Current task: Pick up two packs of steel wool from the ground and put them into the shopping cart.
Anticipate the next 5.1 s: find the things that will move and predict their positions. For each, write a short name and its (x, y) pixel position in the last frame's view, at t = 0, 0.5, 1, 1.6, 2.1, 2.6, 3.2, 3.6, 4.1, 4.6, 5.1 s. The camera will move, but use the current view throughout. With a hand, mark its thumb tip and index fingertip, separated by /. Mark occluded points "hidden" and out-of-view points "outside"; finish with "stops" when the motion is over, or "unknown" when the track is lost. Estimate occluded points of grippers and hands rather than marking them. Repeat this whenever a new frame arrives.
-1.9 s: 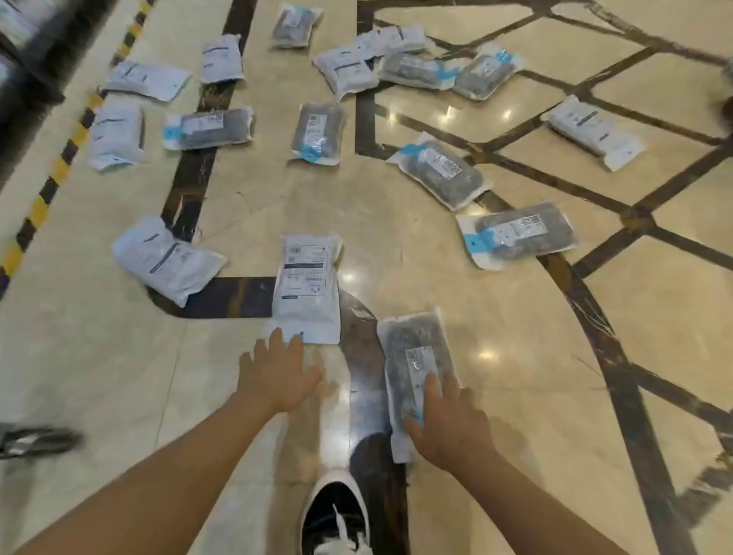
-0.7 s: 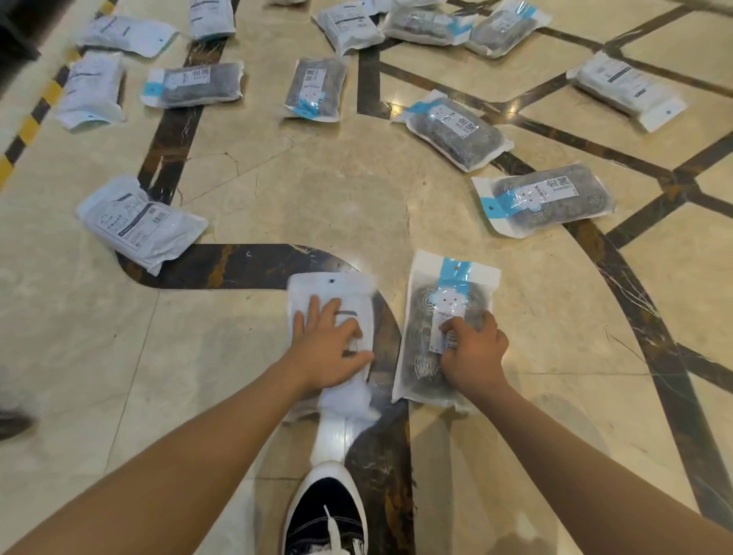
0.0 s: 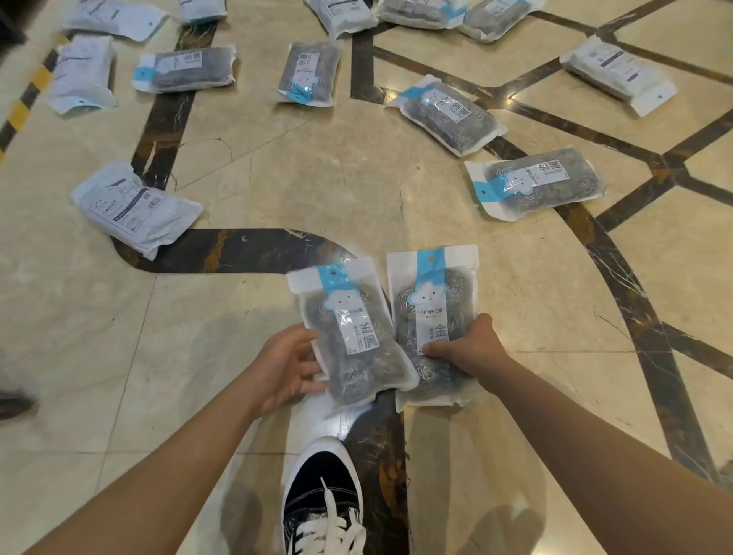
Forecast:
steel wool pack with blue and white label: (352, 333) (340, 323) hidden hidden hidden hidden hidden hidden hidden hidden hidden
steel wool pack with blue and white label: (434, 325) (456, 329) hidden hidden hidden hidden hidden hidden hidden hidden hidden
left hand: (324, 334)/(333, 331) (343, 341)/(312, 319) unknown
right hand: (427, 351)/(467, 330) (457, 345)/(493, 329) unknown

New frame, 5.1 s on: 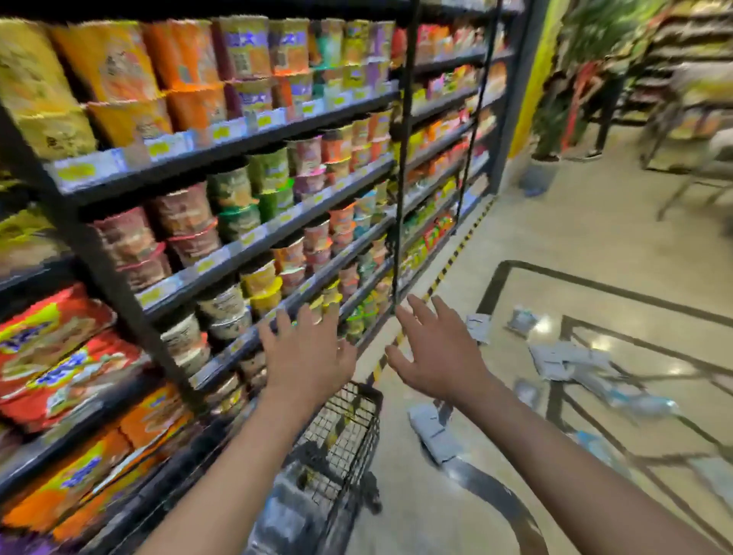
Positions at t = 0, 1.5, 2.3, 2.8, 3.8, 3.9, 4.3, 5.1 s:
steel wool pack with blue and white label: (598, 451) (598, 451) (601, 480) (602, 491) (713, 373) (728, 356) (732, 335) (621, 483)
steel wool pack with blue and white label: (656, 541) (656, 541) (664, 549) (658, 540) outside outside outside (623, 391)
left hand: (348, 340)/(331, 309) (631, 444)/(617, 430) (606, 498)/(593, 495) (605, 497)/(596, 489) (720, 363)/(707, 365) outside/(719, 346) outside/(730, 322) (617, 483)/(613, 481)
right hand: (386, 341)/(398, 300) (674, 480)/(689, 483) (652, 538)/outside (644, 528)/(658, 549) outside outside outside (633, 387)/(603, 378)

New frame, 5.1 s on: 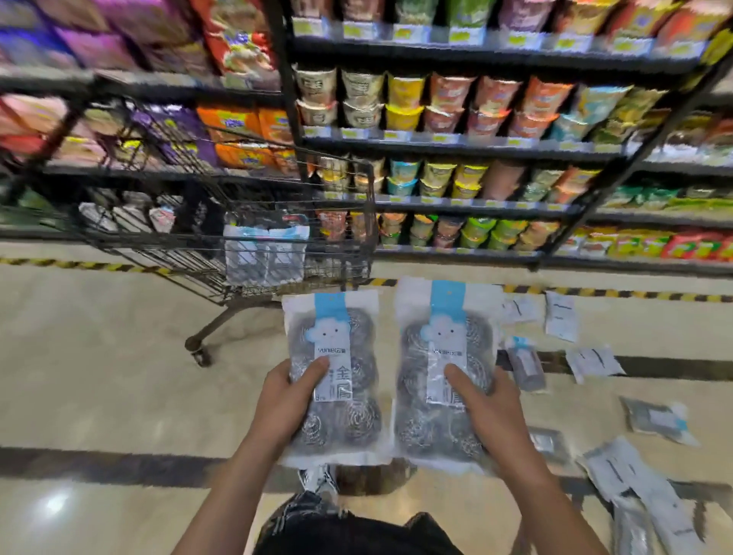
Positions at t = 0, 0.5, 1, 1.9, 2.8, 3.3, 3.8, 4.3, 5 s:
steel wool pack with blue and white label: (334, 375) (236, 248) (254, 183) (285, 239) (286, 248) (286, 248) hidden hidden hidden
steel wool pack with blue and white label: (447, 373) (324, 240) (307, 180) (329, 243) (323, 238) (323, 238) hidden hidden hidden
left hand: (324, 361)/(329, 363) (227, 240)/(230, 246) (250, 176)/(251, 184) (292, 242)/(283, 229) (255, 116)/(255, 118) (305, 95)/(315, 103) (488, 438)/(531, 412) outside outside
right hand: (446, 369)/(460, 358) (315, 233)/(335, 238) (304, 174)/(320, 179) (325, 249)/(337, 226) (306, 127)/(330, 131) (326, 111)/(375, 116) outside outside outside

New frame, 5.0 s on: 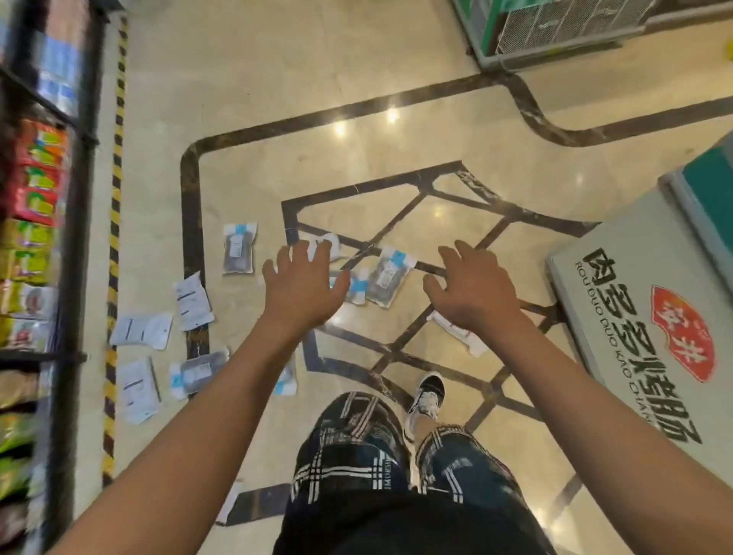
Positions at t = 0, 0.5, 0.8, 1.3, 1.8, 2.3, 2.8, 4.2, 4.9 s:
steel wool pack with blue and white label: (349, 286) (349, 286) (342, 287) (346, 289) (336, 275) (298, 227) (213, 261) outside outside
steel wool pack with blue and white label: (389, 277) (389, 277) (390, 278) (387, 278) (378, 269) (361, 203) (298, 183) outside outside
left hand: (344, 269)/(325, 242) (342, 271)/(334, 259) (343, 295)/(345, 275) (347, 290)/(329, 297) (340, 277)/(330, 279) (297, 227)/(294, 228) (180, 253)/(194, 265) outside outside
right hand: (427, 275)/(442, 248) (388, 278)/(397, 275) (377, 280)/(399, 270) (376, 284)/(392, 284) (377, 275)/(381, 271) (363, 203)/(365, 204) (294, 170)/(304, 176) outside outside

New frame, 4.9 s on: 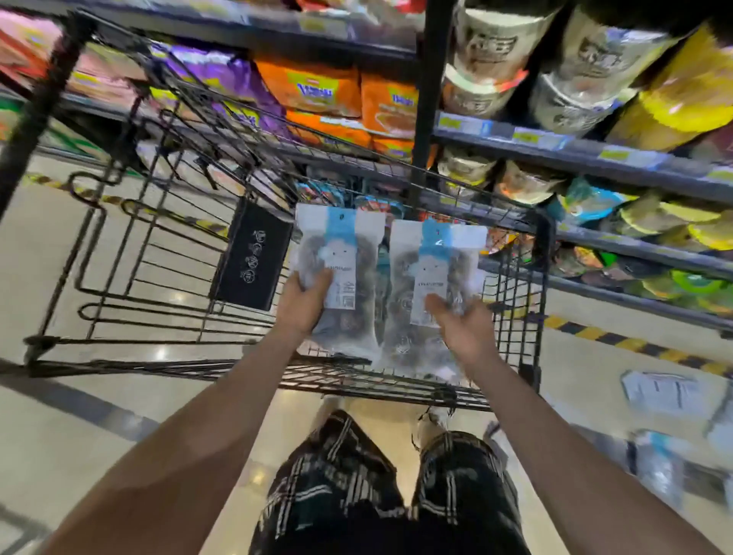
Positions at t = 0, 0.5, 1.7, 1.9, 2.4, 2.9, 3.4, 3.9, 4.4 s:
steel wool pack with blue and white label: (338, 280) (315, 291) (305, 331) stops
left hand: (334, 268)/(320, 278) (317, 292)/(295, 294) (574, 283)/(553, 205) outside unknown
right hand: (426, 295)/(434, 299) (427, 315)/(460, 304) (716, 460)/outside unknown

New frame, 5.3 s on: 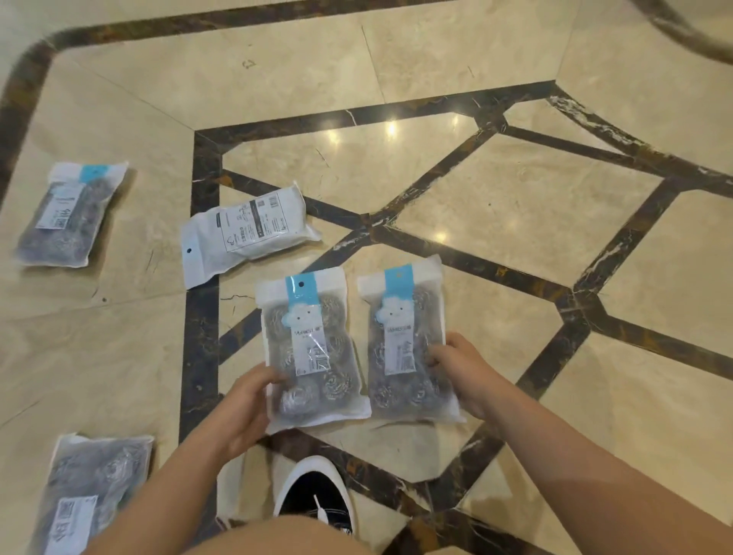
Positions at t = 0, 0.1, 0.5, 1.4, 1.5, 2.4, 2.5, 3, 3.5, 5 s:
steel wool pack with blue and white label: (312, 349) (311, 345) (282, 337) hidden hidden hidden hidden hidden hidden hidden
steel wool pack with blue and white label: (407, 343) (411, 347) (415, 331) hidden hidden hidden hidden hidden hidden hidden
left hand: (298, 378)/(300, 372) (307, 363)/(304, 370) (275, 359)/(264, 360) unknown
right hand: (419, 357)/(420, 349) (404, 348)/(421, 351) (406, 334)/(432, 330) unknown

